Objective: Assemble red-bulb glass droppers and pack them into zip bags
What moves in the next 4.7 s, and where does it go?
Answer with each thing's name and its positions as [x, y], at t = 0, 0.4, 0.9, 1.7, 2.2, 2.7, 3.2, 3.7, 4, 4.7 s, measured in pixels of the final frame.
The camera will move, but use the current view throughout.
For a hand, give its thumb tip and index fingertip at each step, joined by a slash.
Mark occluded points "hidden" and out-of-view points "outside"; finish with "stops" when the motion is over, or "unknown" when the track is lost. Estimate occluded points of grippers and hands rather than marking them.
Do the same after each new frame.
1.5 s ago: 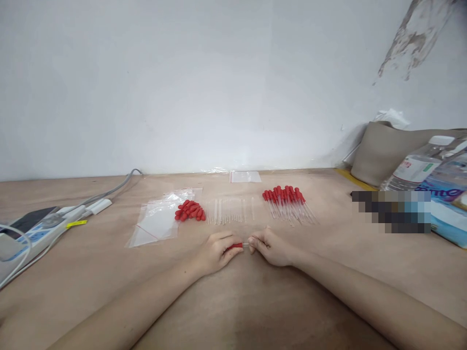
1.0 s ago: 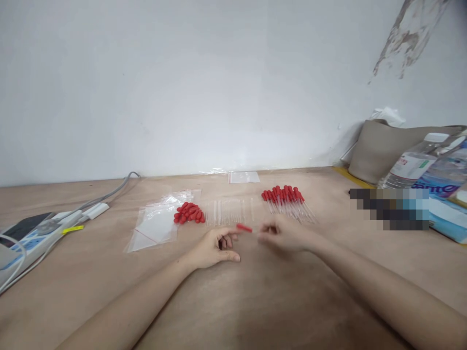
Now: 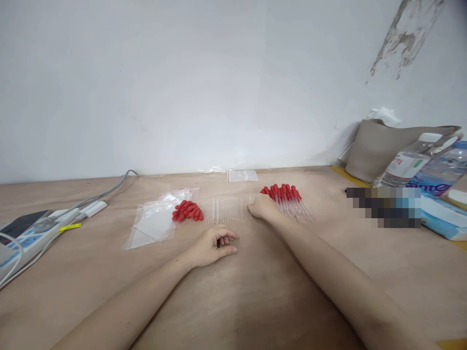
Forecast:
red rubber bulb: hidden hidden [190, 211] [234, 227] [232, 235] [232, 240] [232, 242] [243, 219] [257, 191] [259, 195]
clear glass dropper tube: [250, 205] [250, 199] [255, 215] [247, 224] [246, 233] [246, 238] [245, 240] [255, 225] [261, 203] hidden
left hand: [238, 251]/[240, 241] [204, 214]/[204, 209] [189, 209]/[194, 213] [237, 233]/[238, 225] [237, 235]/[240, 237] [239, 241]/[240, 240] [240, 242]/[242, 241] [233, 238]/[231, 218] [232, 239]/[233, 229] [232, 240]/[233, 235]
right hand: [251, 205]/[255, 204] [255, 205]/[257, 204] [264, 220]/[257, 218] [255, 228]/[250, 228] [253, 233]/[246, 233] [252, 237]/[251, 243] [248, 236]/[249, 249] [256, 224]/[262, 235] [260, 197]/[263, 203] [242, 207]/[246, 208]

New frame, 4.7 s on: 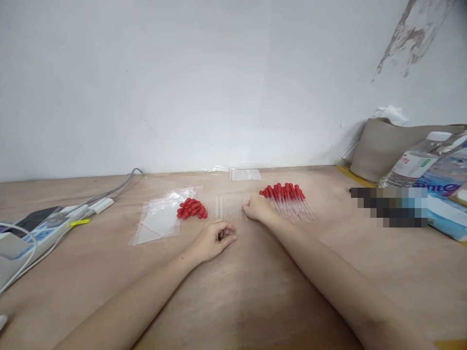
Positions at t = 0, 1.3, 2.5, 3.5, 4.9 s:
red rubber bulb: hidden [174, 192] [233, 232] [232, 235] [258, 193]
clear glass dropper tube: [244, 208] [263, 213] [246, 232] [246, 234] hidden
left hand: [235, 237]/[236, 233] [190, 192]/[189, 192] [238, 234]/[241, 236] [240, 238]/[242, 238] [235, 236]/[239, 236]
right hand: [245, 205]/[249, 206] [269, 217]/[265, 212] [254, 233]/[251, 236] [248, 234]/[253, 244] [241, 204]/[246, 204]

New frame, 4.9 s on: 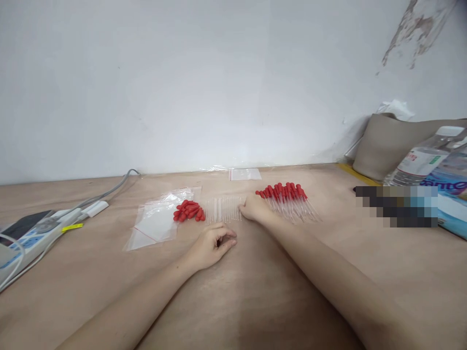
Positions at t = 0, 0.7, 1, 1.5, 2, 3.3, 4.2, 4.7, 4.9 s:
red rubber bulb: hidden [179, 203] [176, 199] [227, 224] [229, 225] [232, 238] [265, 192] hidden hidden
clear glass dropper tube: [240, 210] [260, 204] [259, 211] [250, 220] [244, 226] [246, 235] hidden hidden hidden
left hand: [235, 240]/[238, 239] [186, 199]/[185, 200] [184, 196]/[183, 197] [227, 224]/[228, 220] [235, 229]/[232, 222] [240, 240]/[243, 239] [233, 239]/[235, 234] [205, 211]/[201, 213] [203, 212]/[197, 216]
right hand: [241, 205]/[246, 205] [262, 208]/[264, 210] [265, 217]/[262, 213] [258, 225]/[255, 224] [253, 231]/[250, 231] [250, 234]/[246, 238] [263, 196]/[268, 202] [234, 205]/[239, 204] [235, 206]/[239, 206]

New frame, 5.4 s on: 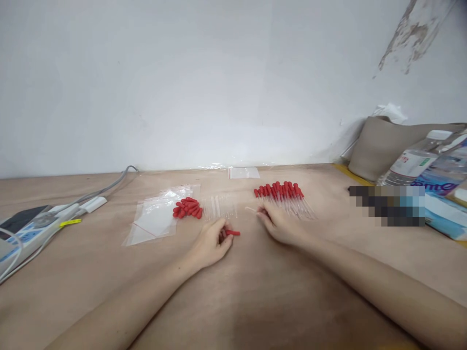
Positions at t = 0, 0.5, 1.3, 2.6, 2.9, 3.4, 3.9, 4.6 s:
red rubber bulb: [233, 232] [233, 229] [235, 238] [256, 194] stops
clear glass dropper tube: [252, 210] [249, 229] [249, 238] hidden hidden hidden [266, 205] [266, 205]
red rubber bulb: hidden hidden hidden hidden hidden [196, 211] [230, 231] [235, 225]
clear glass dropper tube: hidden hidden hidden hidden [236, 206] [255, 206] [260, 215] [249, 228]
red rubber bulb: hidden hidden hidden hidden hidden hidden [209, 219] [188, 226]
left hand: [229, 233]/[233, 232] [238, 231]/[240, 231] [242, 240]/[243, 241] [234, 237]/[235, 236] [234, 237]/[235, 236] [199, 214]/[197, 215] [225, 233]/[230, 229] [239, 228]/[239, 230]
right hand: [260, 213]/[259, 216] [258, 233]/[255, 234] [254, 237]/[252, 243] [251, 197]/[255, 200] [238, 204]/[240, 197] [257, 210]/[253, 204] [268, 219]/[261, 216] [255, 234]/[252, 234]

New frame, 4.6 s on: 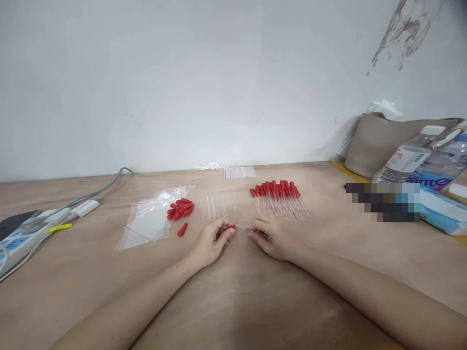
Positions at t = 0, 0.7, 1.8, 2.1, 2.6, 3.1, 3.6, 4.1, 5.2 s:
red rubber bulb: [230, 227] [230, 236] [264, 180] [264, 188] hidden hidden hidden hidden hidden
clear glass dropper tube: [244, 228] [245, 234] [269, 191] hidden hidden hidden hidden hidden hidden
red rubber bulb: [182, 229] [182, 229] [177, 221] [179, 218] [211, 221] [215, 226] [223, 228] [222, 234] [224, 239]
clear glass dropper tube: hidden hidden hidden hidden [234, 203] [240, 206] [240, 227] [238, 233] [239, 238]
left hand: [234, 229]/[234, 231] [235, 238]/[237, 239] [182, 221]/[176, 223] [181, 222]/[178, 223] [213, 222]/[217, 218] [221, 229]/[222, 226] [228, 232]/[230, 228] [229, 233]/[232, 237] [230, 241]/[236, 240]
right hand: [251, 234]/[247, 234] [253, 234]/[246, 236] [269, 189]/[272, 198] [264, 194]/[268, 199] [236, 200]/[239, 201] [245, 211]/[244, 212] [251, 231]/[243, 229] [250, 237]/[243, 237] [244, 239]/[247, 247]

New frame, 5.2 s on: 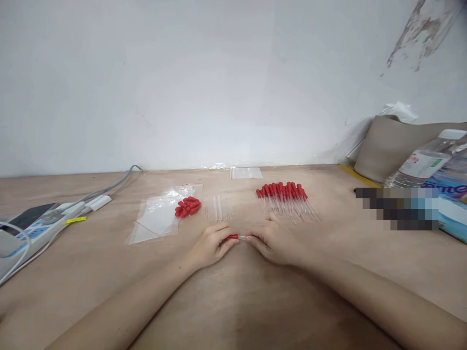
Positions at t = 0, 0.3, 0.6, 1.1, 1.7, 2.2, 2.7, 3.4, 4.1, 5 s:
red rubber bulb: [232, 237] [250, 196] [254, 192] stops
clear glass dropper tube: [245, 237] [258, 206] [259, 206] [261, 205] [263, 204] [263, 204] [263, 204] [263, 204] hidden hidden
red rubber bulb: hidden hidden [189, 205] [191, 206] [231, 221] [231, 224] [232, 232] [232, 238] [256, 185] hidden
clear glass dropper tube: hidden hidden hidden [228, 207] [252, 212] [246, 225] [246, 233] [245, 238] [261, 197] hidden
red rubber bulb: hidden hidden hidden hidden hidden hidden hidden hidden [187, 206] [217, 214]
left hand: [236, 240]/[242, 239] [206, 207]/[205, 200] [197, 206]/[197, 204] [195, 207]/[198, 204] [231, 225]/[235, 223] [235, 228]/[237, 225] [236, 235]/[240, 236] [236, 240]/[239, 239] [194, 209]/[190, 211] [213, 219]/[214, 217]
right hand: [250, 239]/[253, 247] [257, 206]/[263, 217] [256, 198]/[260, 201] [231, 206]/[233, 204] [260, 217]/[253, 213] [255, 231]/[248, 227] [254, 234]/[246, 233] [248, 236]/[247, 244] [257, 192]/[260, 195] [230, 205]/[233, 208]

